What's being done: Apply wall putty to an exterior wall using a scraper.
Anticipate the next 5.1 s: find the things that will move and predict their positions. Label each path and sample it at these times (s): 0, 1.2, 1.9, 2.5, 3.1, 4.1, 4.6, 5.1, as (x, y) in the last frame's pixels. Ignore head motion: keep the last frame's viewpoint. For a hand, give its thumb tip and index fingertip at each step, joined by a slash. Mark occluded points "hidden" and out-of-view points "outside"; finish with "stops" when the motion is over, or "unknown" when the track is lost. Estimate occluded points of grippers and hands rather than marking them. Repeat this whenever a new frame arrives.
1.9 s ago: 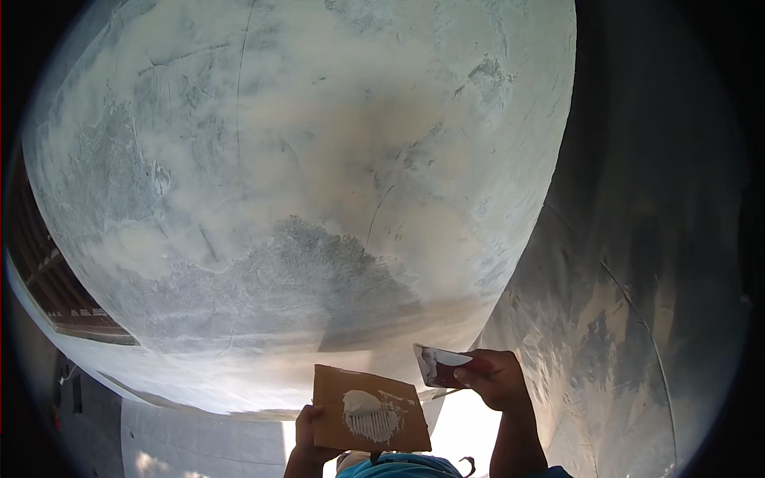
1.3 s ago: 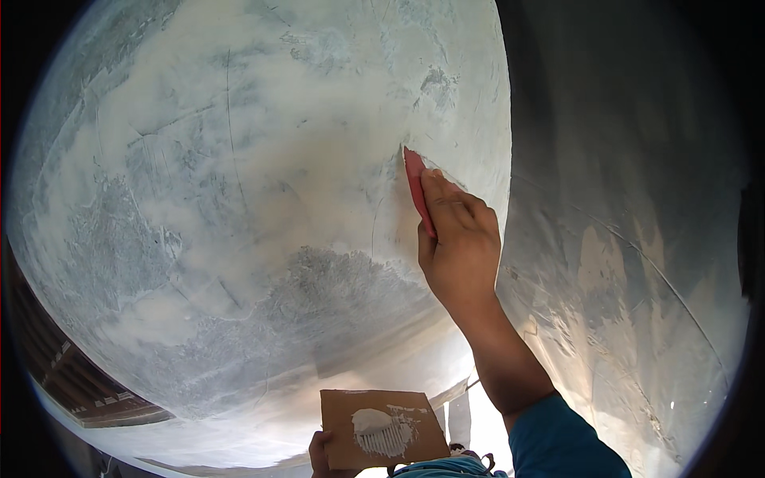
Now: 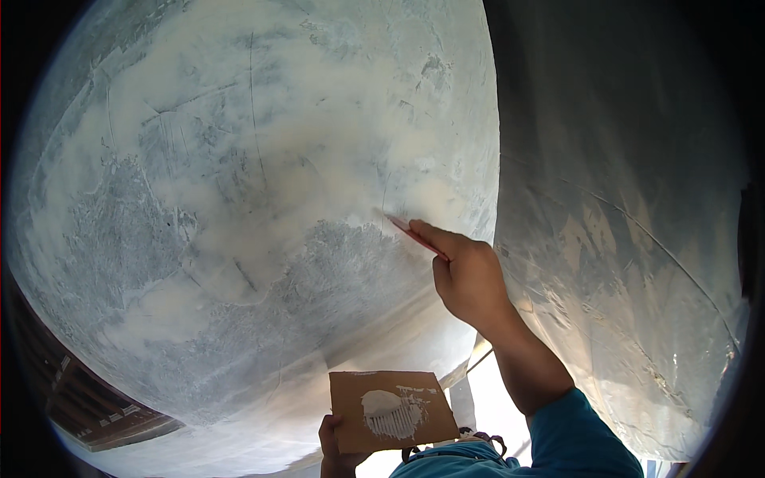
red plastic scraper: (416, 237) (460, 116) (402, 156) (380, 167) (409, 259) (405, 35) (347, 185) (343, 311)
cardboard palette with putty: (391, 411) (398, 402) (413, 393) (407, 396) (409, 395) (418, 391) (395, 395) (395, 398)
left hand: (332, 418)/(367, 402) (333, 413)/(367, 395) (351, 408)/(383, 387) (348, 414)/(378, 393) (353, 410)/(382, 389) (360, 411)/(391, 391) (338, 420)/(366, 396) unknown
right hand: (440, 257)/(417, 223) (479, 149)/(469, 104) (401, 192)/(390, 147) (381, 212)/(370, 166) (414, 296)/(396, 270) (438, 70)/(417, 19) (397, 206)/(365, 169) (373, 329)/(341, 303)

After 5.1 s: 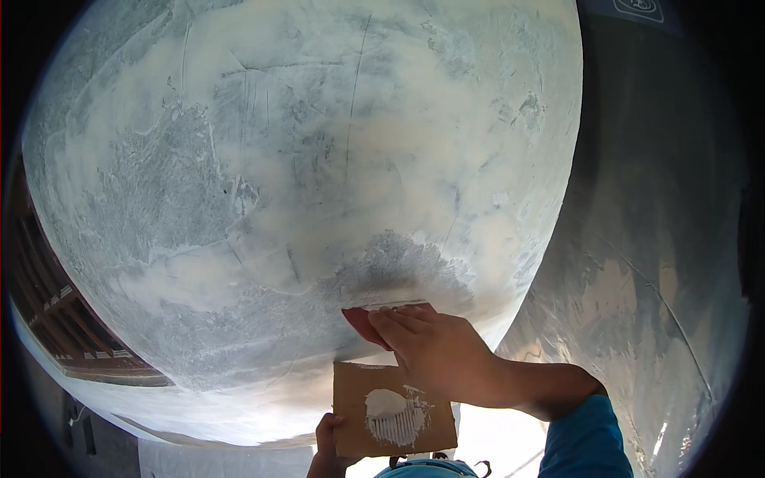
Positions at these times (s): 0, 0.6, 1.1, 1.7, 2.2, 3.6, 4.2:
red plastic scraper: (377, 321) (363, 347) (419, 322) (480, 255) (494, 387) (492, 438) (469, 463)
cardboard palette with putty: (391, 411) (389, 413) (391, 416) (402, 411) (431, 406) (423, 450) hidden
right hand: (401, 346)/(377, 314) (398, 368)/(370, 337) (433, 347)/(412, 328) (479, 288)/(469, 256) (508, 388)/(505, 375) (507, 439)/(496, 433) (483, 463)/(479, 455)

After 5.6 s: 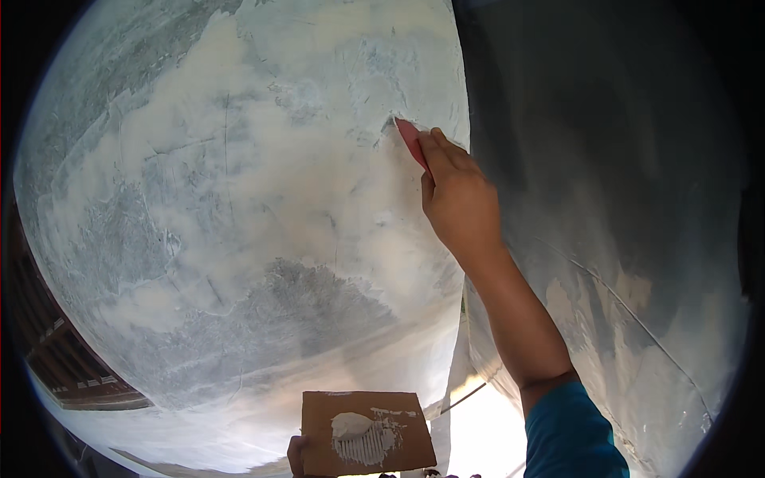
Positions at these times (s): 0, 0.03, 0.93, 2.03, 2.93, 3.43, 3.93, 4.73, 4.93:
red plastic scraper: (415, 141) (414, 138) (413, 175) (401, 127) (339, 276) (346, 267) (396, 230) (362, 281) (362, 128)
cardboard palette with putty: (366, 433) (364, 432) (353, 433) (360, 432) (374, 427) (385, 421) (391, 420) stops
left hand: (296, 436)/(324, 422) (295, 436)/(323, 422) (280, 429)/(308, 423) (289, 427)/(318, 420) (308, 435)/(337, 422) (320, 434)/(351, 418) (327, 431)/(356, 415) stops
right hand: (436, 171)/(432, 138) (432, 171)/(428, 136) (427, 204)/(416, 166) (401, 158)/(398, 123) (371, 265)/(345, 236) (349, 292)/(334, 264) (399, 258)/(386, 228) (387, 298)/(364, 274) (383, 169)/(372, 134)

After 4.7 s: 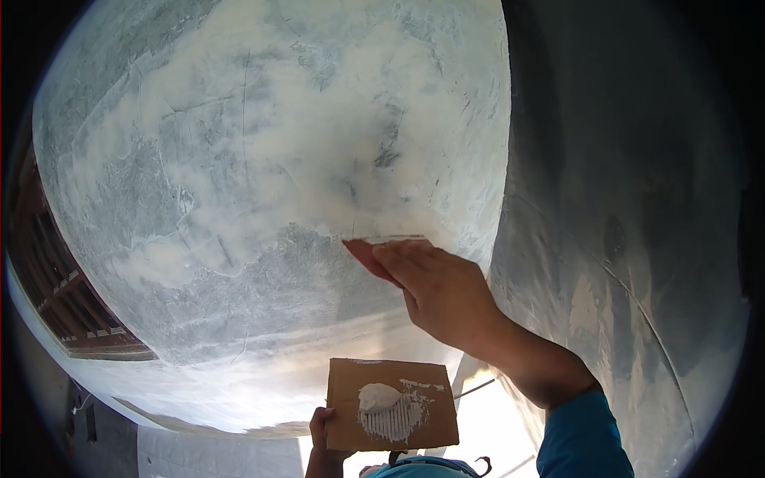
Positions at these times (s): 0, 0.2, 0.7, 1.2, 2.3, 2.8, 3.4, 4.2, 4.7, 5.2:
red plastic scraper: (379, 257) (392, 92) (415, 198) (436, 290) (465, 382) (393, 428) (341, 444) stops
cardboard palette with putty: (391, 404) (391, 401) (384, 406) (393, 403) (376, 415) (345, 424) (321, 443) (329, 436) stops
left hand: (323, 409)/(357, 395) (324, 407)/(357, 392) (320, 409)/(353, 395) (325, 403)/(360, 391) (310, 412)/(346, 403) (280, 404)/(316, 400) (267, 410)/(301, 412) (272, 410)/(297, 412) (275, 426)/(304, 419) (275, 428)/(305, 420)
right hand: (404, 279)/(382, 250) (412, 138)/(403, 99) (446, 231)/(428, 197) (457, 307)/(438, 285) (470, 401)/(474, 387) (402, 439)/(404, 427) (358, 454)/(354, 436) (367, 449)/(358, 434) (372, 446)/(362, 436) (365, 452)/(358, 438)

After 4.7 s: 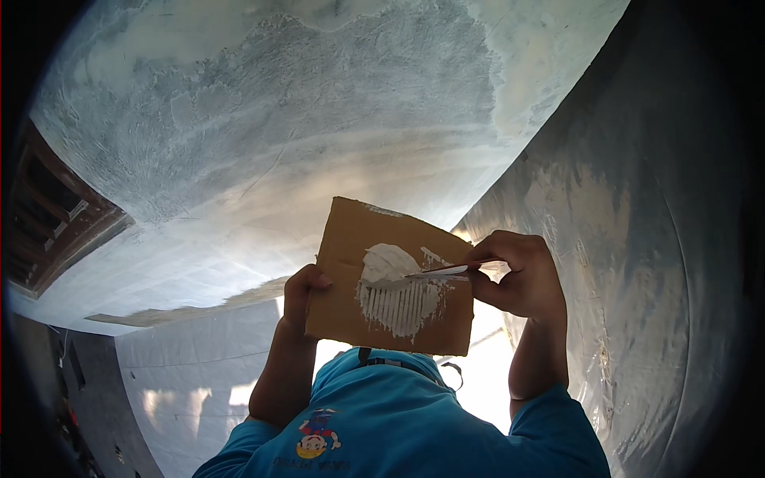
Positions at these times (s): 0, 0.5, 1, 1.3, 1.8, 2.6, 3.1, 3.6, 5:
red plastic scraper: (446, 271) (436, 277) (428, 287) (435, 290) (436, 310) (442, 277) (557, 121) (527, 18) (534, 10)
cardboard palette with putty: (391, 278) (395, 281) (394, 285) (395, 284) (395, 282) (389, 284) (380, 270) (379, 250) (392, 245)
left hand: (315, 277)/(353, 261) (317, 279)/(356, 262) (320, 280)/(360, 263) (320, 280)/(359, 264) (319, 278)/(358, 261) (321, 282)/(354, 264) (305, 266)/(337, 250) (301, 251)/(330, 233) (313, 242)/(343, 225)
right hand: (472, 277)/(468, 261) (460, 287)/(457, 267) (454, 297)/(449, 274) (456, 301)/(453, 282) (460, 310)/(455, 292) (455, 283)/(445, 264) (559, 142)/(560, 122) (515, 35)/(527, 8) (526, 24)/(530, 0)

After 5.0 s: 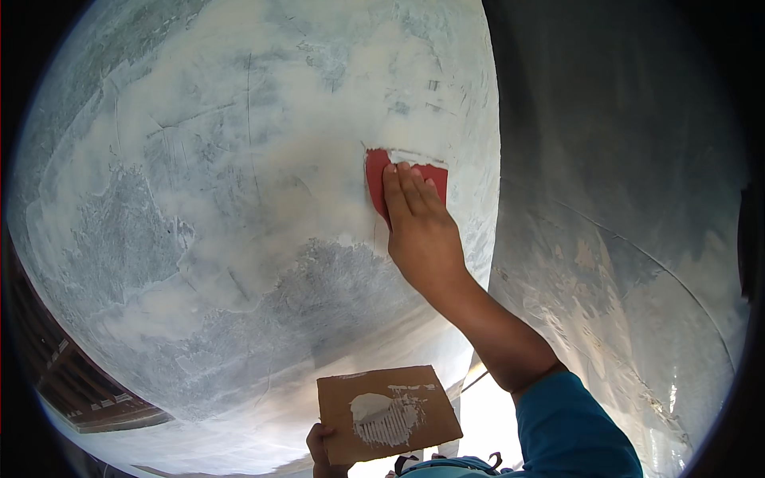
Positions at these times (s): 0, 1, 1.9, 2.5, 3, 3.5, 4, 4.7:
red plastic scraper: (404, 182) (390, 133) (383, 155) (380, 96) (406, 244) (419, 256) (394, 263) (395, 331)
left hand: (318, 427)/(340, 408) (330, 425)/(351, 405) (323, 424)/(345, 401) (327, 422)/(349, 401) (320, 425)/(341, 405) (328, 421)/(350, 401) (337, 424)/(358, 402) (335, 431)/(357, 410)
right hand: (402, 206)/(396, 173) (395, 167)/(383, 128) (421, 188)/(400, 147) (413, 148)/(390, 104) (433, 267)/(404, 238) (441, 258)/(419, 228) (399, 291)/(378, 262) (410, 345)/(385, 323)

